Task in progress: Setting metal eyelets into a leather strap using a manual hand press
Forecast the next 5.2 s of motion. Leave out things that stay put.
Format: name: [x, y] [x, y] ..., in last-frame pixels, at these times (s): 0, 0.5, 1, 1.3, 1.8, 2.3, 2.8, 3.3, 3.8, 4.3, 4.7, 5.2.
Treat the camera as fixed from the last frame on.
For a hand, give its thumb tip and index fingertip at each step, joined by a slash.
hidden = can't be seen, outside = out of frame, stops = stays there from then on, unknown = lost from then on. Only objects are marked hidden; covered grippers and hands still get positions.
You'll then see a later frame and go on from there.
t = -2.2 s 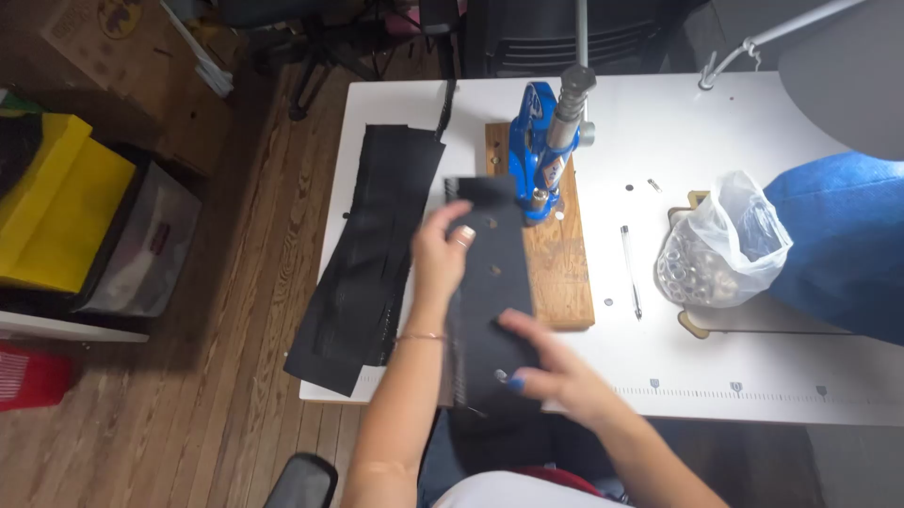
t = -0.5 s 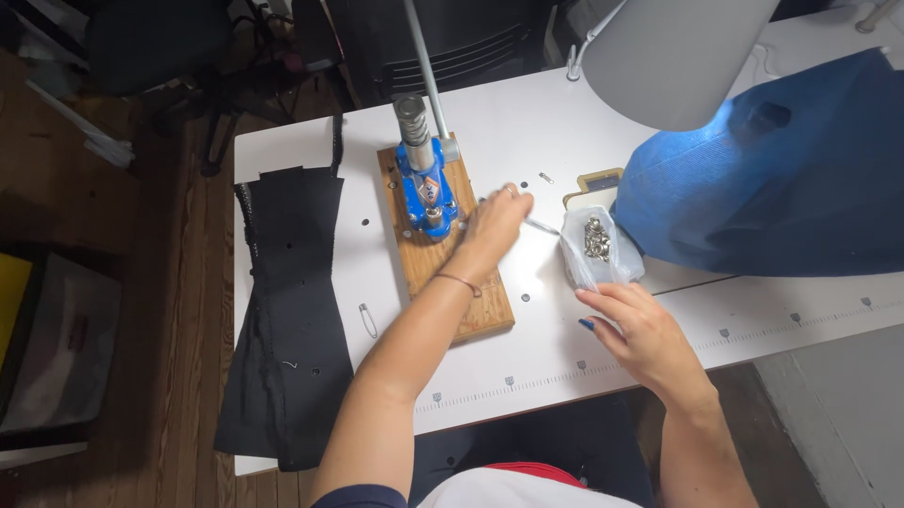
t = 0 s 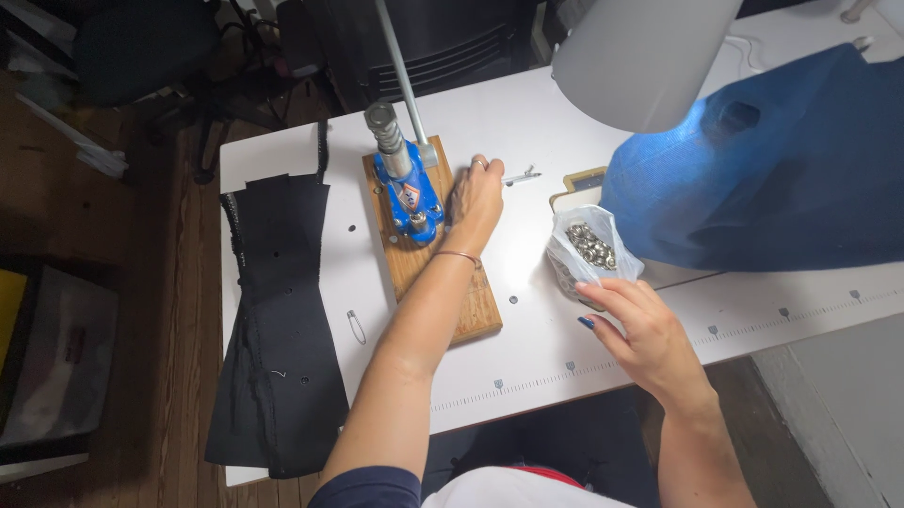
clear plastic bag of eyelets: [590, 254] [599, 264] [522, 227] [516, 239] [527, 239] [525, 244] [523, 251] [535, 225] [531, 225] [528, 229] [532, 219] [531, 208]
clear ballpoint pen: [511, 181] [487, 184] stops
left hand: [496, 184]/[498, 178] [585, 260]/[590, 261] [501, 252]/[511, 227] [501, 246]/[510, 236] [514, 248]/[513, 241] [499, 281]/[516, 243] [509, 287]/[501, 272] [523, 260]/[527, 196] [524, 198]/[525, 190] [516, 206]/[523, 206] [501, 193]/[510, 187] [495, 194]/[506, 191]
right hand: [587, 313]/[577, 291] [590, 311]/[601, 289] [536, 274]/[527, 261] [540, 285]/[538, 281] [551, 296]/[543, 282] [547, 303]/[538, 287] [538, 314]/[534, 306] [548, 269]/[553, 203] [566, 257]/[556, 207] [539, 260]/[538, 226] [548, 257]/[539, 214] [510, 205]/[498, 195]

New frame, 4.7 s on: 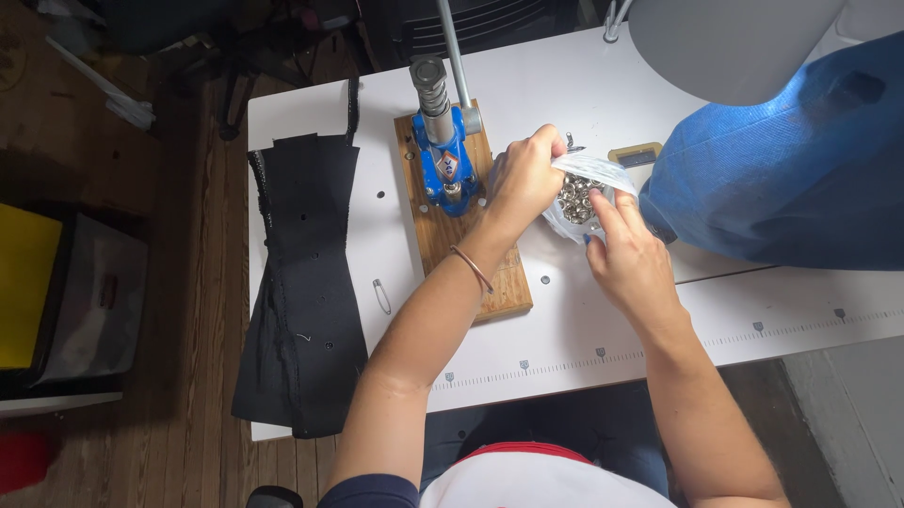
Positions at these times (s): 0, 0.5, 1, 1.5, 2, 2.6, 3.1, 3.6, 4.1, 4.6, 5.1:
clear plastic bag of eyelets: [582, 198] [579, 185] [569, 172] [565, 173] [570, 183] [566, 169] [567, 148] stops
handful of metal eyelets and washers: hidden hidden hidden [566, 175] [542, 250] [557, 273] stops
left hand: [550, 166]/[560, 160] [542, 167]/[555, 165] [524, 152]/[535, 151] [527, 146]/[534, 150] [536, 170]/[531, 143] [554, 189]/[576, 185] [527, 213]/[548, 191] [404, 266]/[414, 256] [480, 328]/[490, 289] stops
right hand: [595, 240]/[590, 193] [554, 180]/[541, 168] [562, 172]/[562, 174] [557, 175]/[549, 172] [549, 263]/[538, 262] [678, 246]/[647, 232] [588, 263]/[568, 247] [589, 251]/[577, 245] [564, 255]/[564, 252] [555, 255]/[550, 238] [542, 257]/[547, 251]

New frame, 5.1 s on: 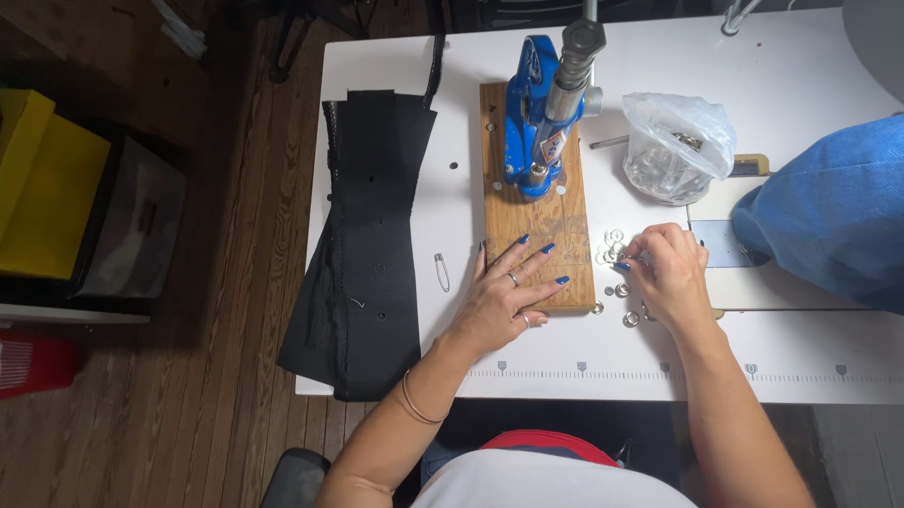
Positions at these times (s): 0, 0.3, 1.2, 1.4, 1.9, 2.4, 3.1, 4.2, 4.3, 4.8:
black strap with punched holes: [374, 243] [374, 243] [374, 243] [374, 243] [374, 243] [378, 244] [479, 308] [553, 279] [554, 278] [547, 277]
silver metal eyelet: [623, 260] [651, 242] [538, 173] [528, 182] hidden hidden hidden hidden hidden hidden
left hand: [547, 321]/[559, 288] [550, 315]/[556, 287] [512, 270]/[516, 284] [510, 270]/[515, 283] [363, 157]/[355, 146] [343, 124]/[333, 125] [526, 249]/[539, 213] [534, 172]/[538, 154] [537, 170]/[541, 152] [552, 178]/[542, 161]
right hand: [624, 260]/[632, 256] [643, 243]/[652, 229] [537, 166]/[546, 166] [524, 175]/[532, 162] [525, 282]/[534, 250] [523, 295]/[512, 293] [555, 239]/[550, 225] [558, 208]/[591, 165] [566, 202]/[596, 164] [574, 223]/[609, 175]

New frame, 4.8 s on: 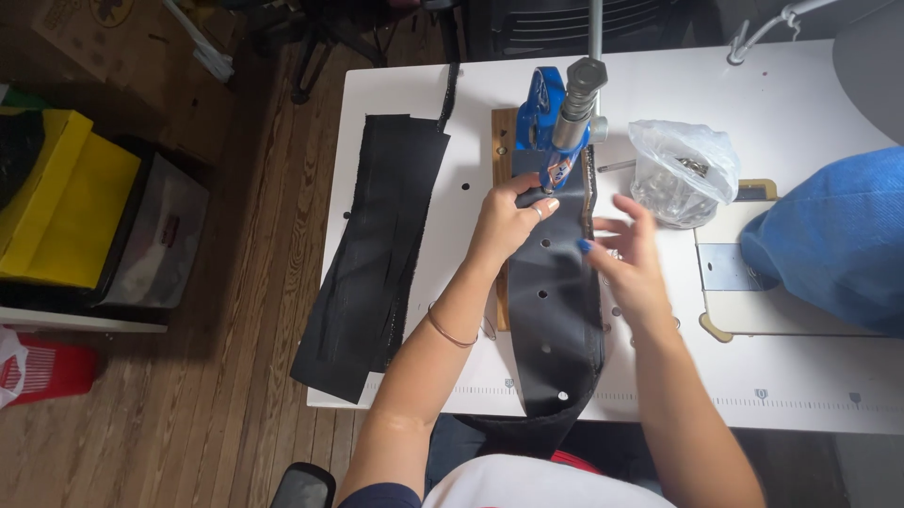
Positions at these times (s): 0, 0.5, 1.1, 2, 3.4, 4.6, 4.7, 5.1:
black strap with punched holes: [554, 296] [561, 302] [562, 305] [566, 304] [573, 314] [574, 345] [571, 344] [560, 327]
left hand: [559, 201]/[549, 185] [561, 202]/[550, 188] [566, 203]/[554, 188] [566, 203]/[555, 190] [563, 202]/[560, 191] [567, 209]/[573, 186] [566, 208]/[569, 186] [564, 197]/[555, 181]
right hand: [580, 245]/[615, 199] [664, 312]/[647, 299] [618, 322]/[627, 289] [641, 317]/[634, 297] [652, 424]/[647, 416] [620, 500]/[619, 503] [622, 491]/[620, 485] [653, 318]/[654, 302]

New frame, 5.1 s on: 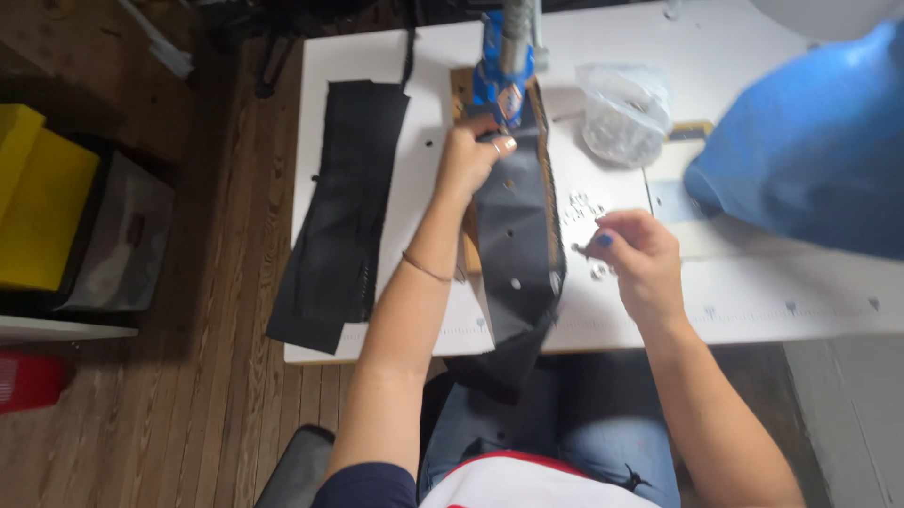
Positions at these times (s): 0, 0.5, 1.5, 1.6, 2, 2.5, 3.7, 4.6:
black strap with punched holes: [517, 251] [514, 233] [503, 224] stops
thin metal washer: [597, 229] [555, 196] [500, 124] [500, 123] [502, 127] hidden hidden hidden
left hand: [516, 138]/[506, 125] [511, 142]/[503, 126] [494, 125]/[494, 114] [494, 126]/[494, 118] [490, 129]/[492, 120] stops
right hand: [598, 232]/[599, 220] [569, 185]/[569, 178] [498, 127]/[506, 120] [498, 127]/[504, 119] [507, 129]/[509, 118] [506, 128]/[509, 109] outside outside

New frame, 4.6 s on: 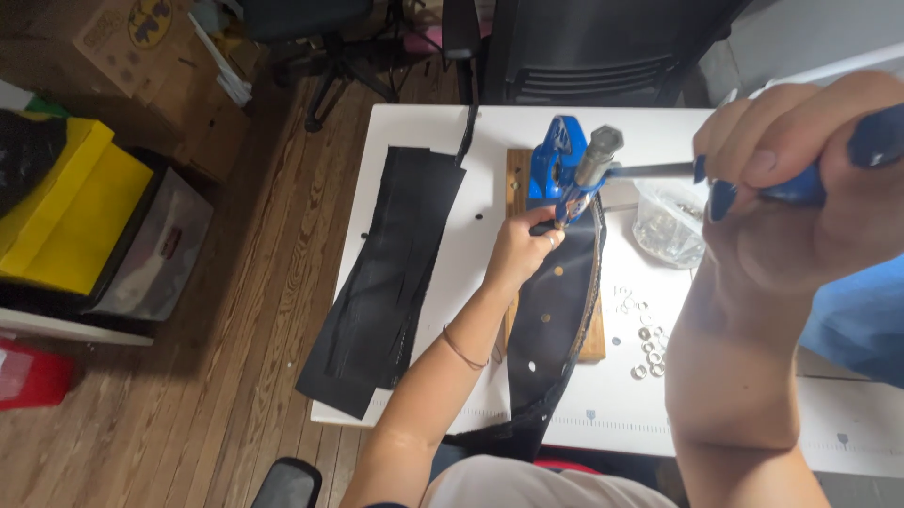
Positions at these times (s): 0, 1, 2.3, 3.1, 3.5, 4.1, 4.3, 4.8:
black strap with punched holes: [551, 319] [553, 318] [535, 305] [600, 389] [615, 392] [570, 385] [565, 379] [568, 378]
silver metal eyelet: hidden hidden [548, 182] [596, 329] [625, 322] [594, 323] [587, 319] [578, 316]
metal lever of blue hand press: [671, 171] [652, 206] [630, 146] stops
left hand: [558, 233]/[565, 215] [560, 231]/[556, 210] [548, 205]/[535, 166] [588, 351]/[579, 295] [627, 376]/[598, 319] [553, 301]/[559, 321] [549, 295]/[555, 318] [573, 314]/[555, 320]
right hand: [836, 110]/[776, 182] [860, 357]/[735, 275] [575, 294]/[597, 259] [615, 368]/[621, 331] [633, 374]/[637, 337] [598, 387]/[617, 333] [585, 379]/[601, 334] [585, 372]/[604, 328]

